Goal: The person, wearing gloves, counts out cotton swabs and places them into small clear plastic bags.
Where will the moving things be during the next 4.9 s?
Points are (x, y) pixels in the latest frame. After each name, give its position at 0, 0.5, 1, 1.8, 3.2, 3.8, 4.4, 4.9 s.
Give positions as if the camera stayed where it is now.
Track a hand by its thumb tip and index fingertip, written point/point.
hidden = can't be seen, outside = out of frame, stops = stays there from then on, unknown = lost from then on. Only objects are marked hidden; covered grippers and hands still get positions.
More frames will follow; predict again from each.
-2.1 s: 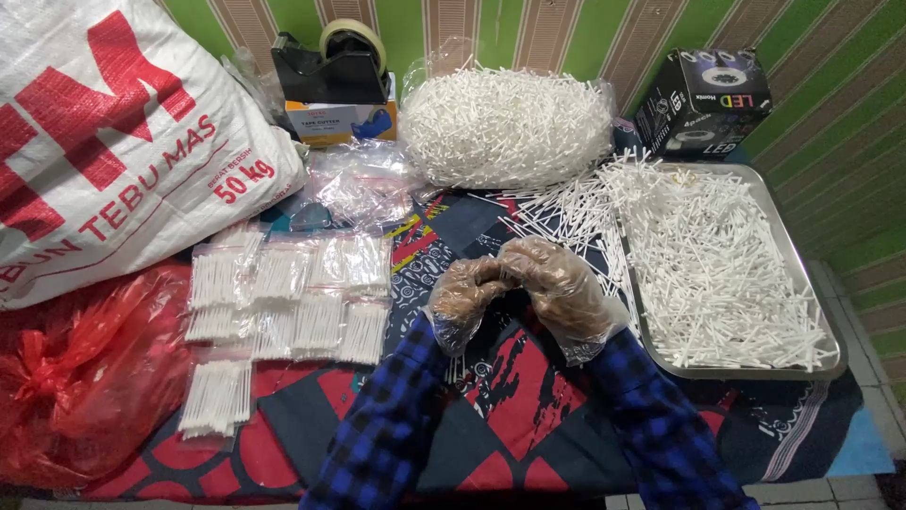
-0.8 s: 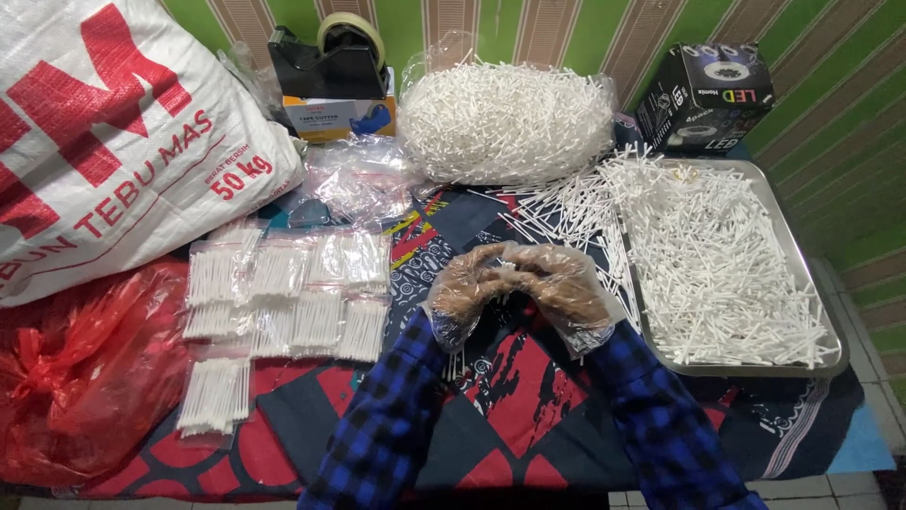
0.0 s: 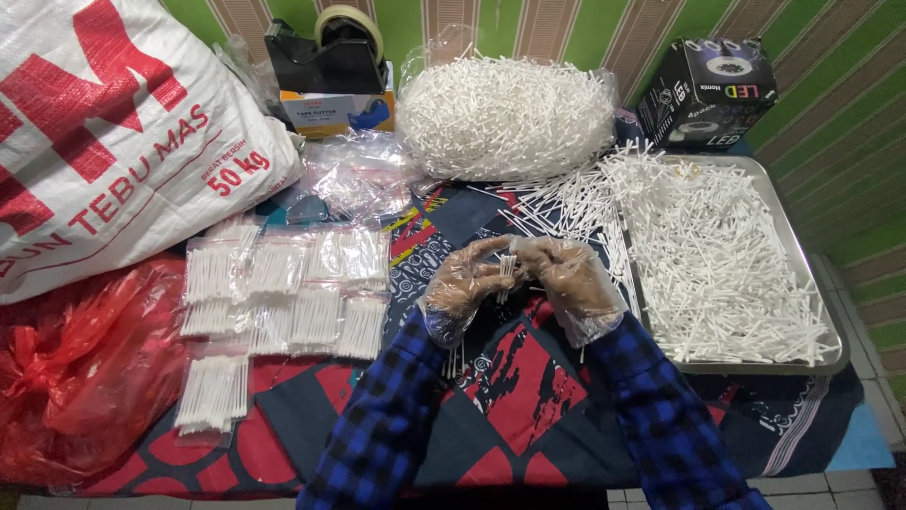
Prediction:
small bunch of cotton swabs: (507, 269) (501, 276) (477, 352) hidden hidden hidden hidden hidden
small bunch of cotton swabs: hidden hidden hidden hidden hidden hidden (543, 227) (473, 254)
left hand: (515, 288)/(513, 239) (528, 293)/(529, 246) (472, 346)/(468, 299) (454, 382)/(447, 354) (455, 371)/(460, 336) (490, 291)/(488, 274) (482, 269)/(490, 249) (488, 256)/(488, 247)
right hand: (503, 255)/(501, 246) (494, 274)/(499, 263) (471, 329)/(475, 325) (469, 365)/(471, 341) (538, 304)/(546, 302) (572, 260)/(582, 266) (550, 237)/(546, 230) (468, 259)/(474, 241)

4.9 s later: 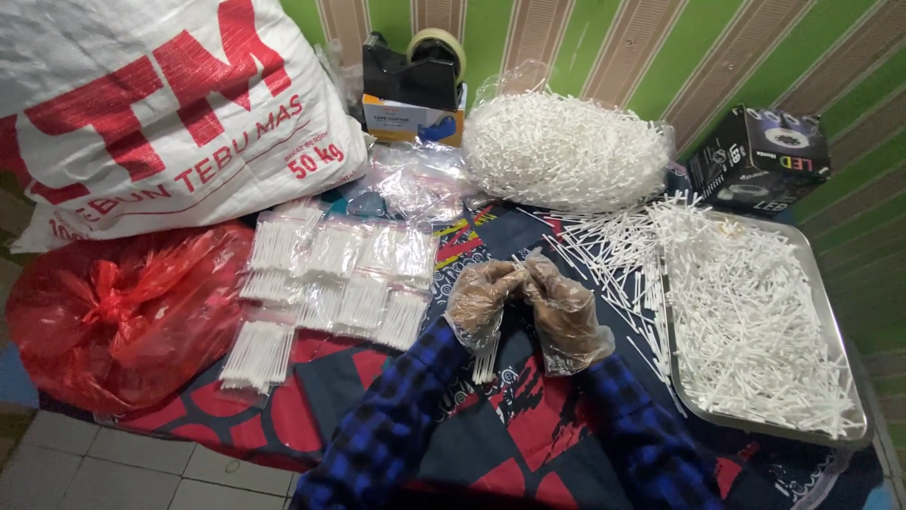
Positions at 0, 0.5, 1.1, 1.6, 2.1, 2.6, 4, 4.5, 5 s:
small bunch of cotton swabs: (520, 271) (519, 271) (500, 260) (525, 274) (531, 273) (528, 274) (509, 272) (512, 275) (520, 281)
left hand: (535, 275)/(534, 267) (541, 280)/(537, 263) (513, 254)/(505, 242) (535, 279)/(536, 273) (537, 282)/(543, 271) (534, 285)/(540, 271) (524, 269)/(516, 257) (525, 267)/(520, 259) (538, 283)/(537, 267)
right hand: (514, 274)/(522, 259) (513, 280)/(522, 271) (515, 296)/(515, 287) (533, 293)/(535, 285) (568, 322)/(571, 316) (575, 327)/(580, 320) (538, 272)/(548, 267) (536, 276)/(541, 278) (525, 291)/(529, 285)

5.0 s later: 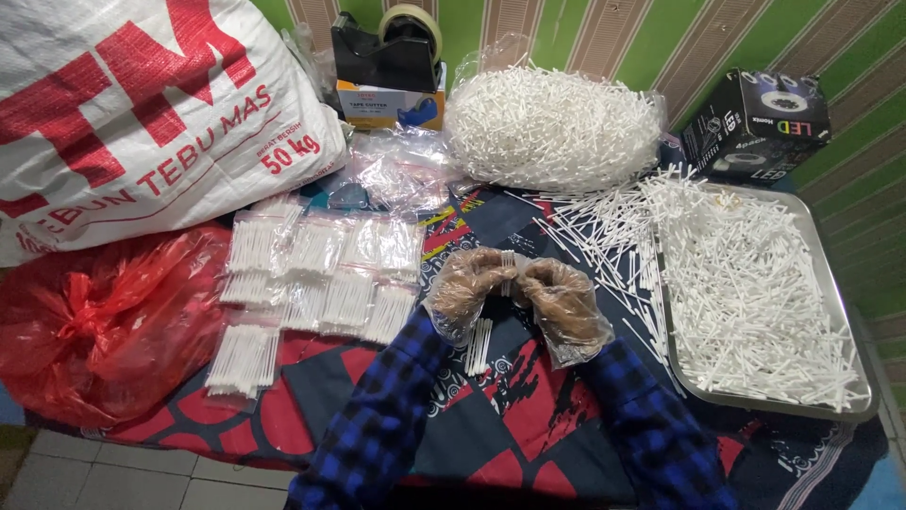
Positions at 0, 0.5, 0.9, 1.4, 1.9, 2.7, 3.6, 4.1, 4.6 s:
left hand: (525, 274)/(524, 257) (518, 261)/(513, 247) (520, 280)/(523, 262) (521, 282)/(521, 255) (521, 290)/(530, 256) (462, 380)/(484, 376) (474, 343)/(481, 331) (509, 272)/(514, 268) (517, 259)/(524, 244)
right hand: (514, 281)/(518, 275) (511, 274)/(509, 264) (525, 272)/(516, 259) (530, 271)/(529, 241) (515, 294)/(509, 280) (483, 324)/(481, 316) (551, 305)/(566, 287) (574, 262)/(582, 260) (563, 293)/(583, 253)

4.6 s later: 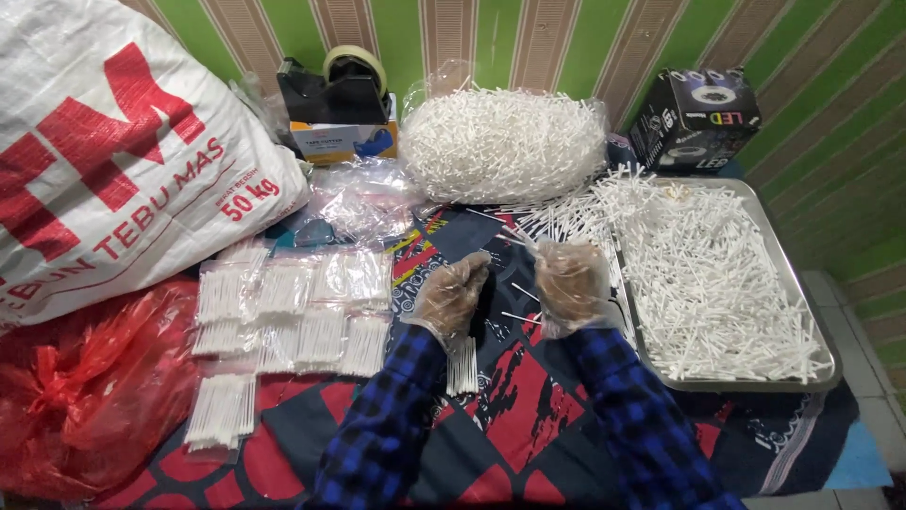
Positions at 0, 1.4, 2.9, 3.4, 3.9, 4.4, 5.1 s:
small bunch of cotton swabs: (524, 242) (504, 274) (461, 257) (457, 252) (488, 274) (489, 277) (493, 287)
left hand: (485, 274)/(490, 258) (496, 279)/(504, 269) (472, 252)/(465, 239) (466, 253)/(463, 239) (499, 282)/(506, 269) (492, 283)/(500, 274) (499, 290)/(504, 289)
right hand: (535, 300)/(548, 259) (500, 249)/(511, 239) (483, 280)/(481, 276) (498, 260)/(499, 257) (492, 264)/(498, 263) (488, 269)/(490, 260) (488, 267)/(489, 258)

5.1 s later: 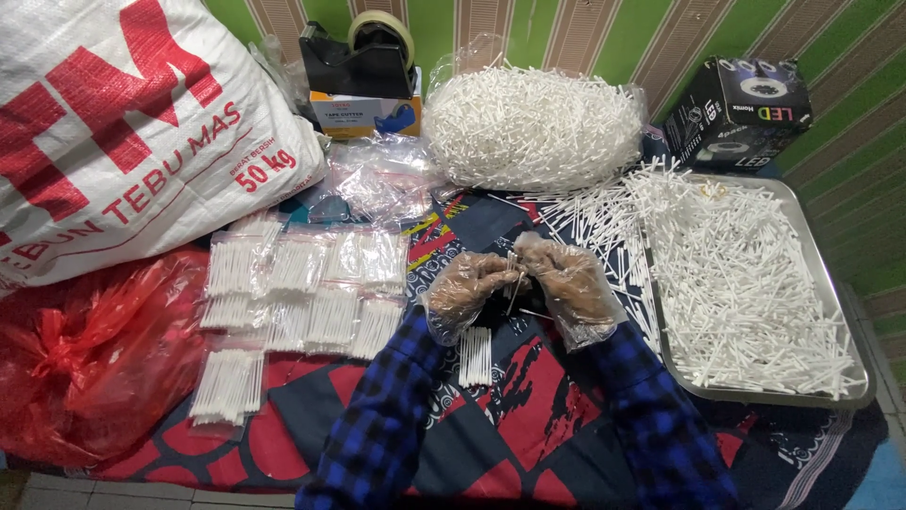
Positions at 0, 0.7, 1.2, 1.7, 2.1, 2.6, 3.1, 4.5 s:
small bunch of cotton swabs: (515, 279) (508, 273) (506, 273) (480, 247) (492, 252) (499, 260) (518, 274) (512, 264)
left hand: (522, 283)/(527, 282) (520, 275)/(523, 277) (524, 270)/(521, 264) (500, 237)/(494, 238) (511, 250)/(502, 246) (516, 258)/(512, 249) (529, 288)/(538, 274) (515, 269)/(519, 258)
right hand: (510, 257)/(512, 248) (512, 271)/(511, 264) (514, 276)/(512, 267) (524, 259)/(528, 254) (516, 264)/(516, 264) (512, 274)/(508, 272) (515, 266)/(523, 258) (519, 253)/(522, 255)

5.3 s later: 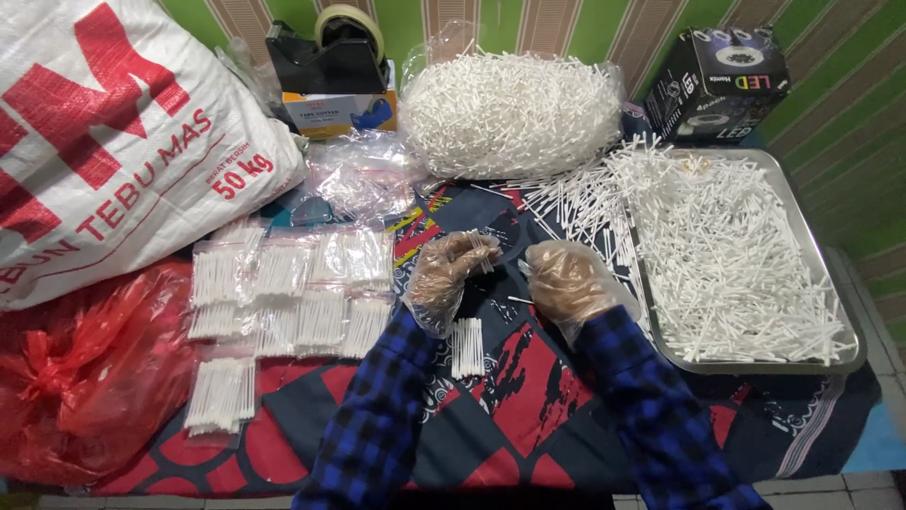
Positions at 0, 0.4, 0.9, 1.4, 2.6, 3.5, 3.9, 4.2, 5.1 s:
small bunch of cotton swabs: (483, 254) (487, 257) (477, 246) (474, 238) (489, 249) (464, 320) (458, 335) hidden hidden
left hand: (492, 250)/(493, 239) (495, 253)/(495, 243) (485, 240)/(483, 230) (481, 237)/(482, 227) (497, 255)/(504, 247) (454, 349)/(466, 316) (442, 378)/(463, 379) (422, 357)/(452, 354) (460, 374)/(455, 349)
right hand: (541, 281)/(544, 268) (531, 237)/(535, 212) (497, 250)/(499, 245) (511, 230)/(515, 236) (513, 265)/(520, 250) (472, 327)/(468, 322) (452, 333)/(445, 319) (471, 322)/(469, 301) (441, 379)/(469, 313)

